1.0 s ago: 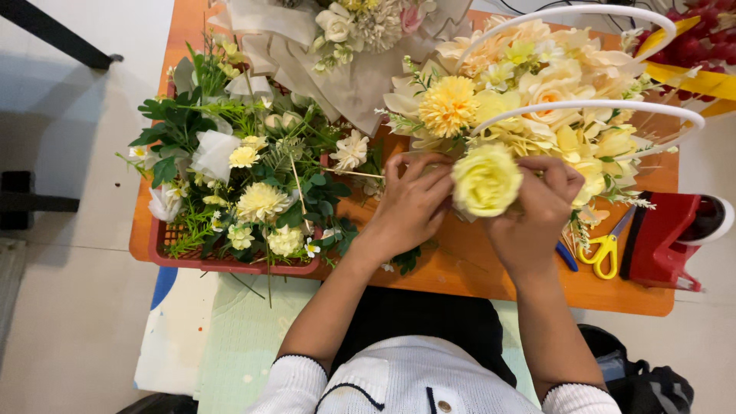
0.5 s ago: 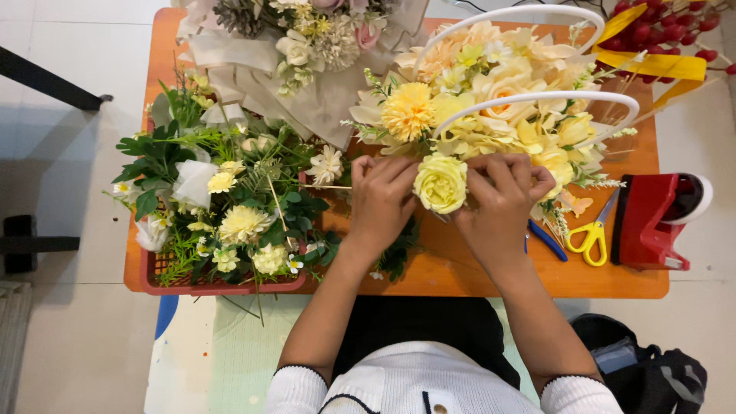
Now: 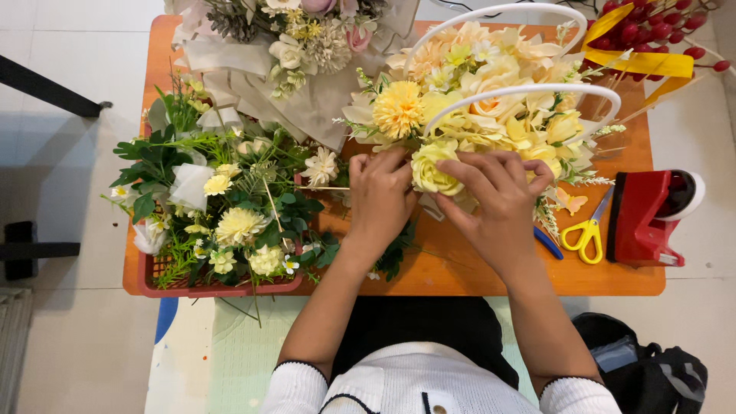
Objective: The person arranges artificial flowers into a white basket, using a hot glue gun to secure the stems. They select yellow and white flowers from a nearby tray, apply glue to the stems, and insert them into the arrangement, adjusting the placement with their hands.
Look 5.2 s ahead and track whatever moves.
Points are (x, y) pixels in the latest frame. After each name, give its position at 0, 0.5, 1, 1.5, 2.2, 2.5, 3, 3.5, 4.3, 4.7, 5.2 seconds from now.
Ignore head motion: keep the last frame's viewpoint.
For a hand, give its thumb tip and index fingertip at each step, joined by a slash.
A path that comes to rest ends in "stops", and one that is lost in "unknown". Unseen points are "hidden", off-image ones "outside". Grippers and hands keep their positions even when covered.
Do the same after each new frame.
pale yellow-green rose: (436, 168) (438, 162) (437, 161) (440, 157) (478, 144) (444, 154) (438, 158) stops
left hand: (415, 182)/(413, 177) (420, 182)/(420, 168) (419, 183)/(412, 156) (430, 183)/(412, 154) (434, 179)/(421, 159) (427, 183)/(414, 157) (419, 176)/(413, 156) (422, 185)/(411, 157) (408, 176)/(404, 180) (405, 170)/(405, 170) (407, 182)/(407, 172)
right hand: (436, 194)/(440, 165) (439, 180)/(445, 160) (444, 178)/(449, 161) (437, 171)/(444, 157) (478, 170)/(499, 151) (436, 176)/(446, 156) (439, 176)/(444, 161) (440, 178)/(444, 160) (592, 191)/(588, 182) (618, 182)/(613, 176) (636, 185)/(629, 179)

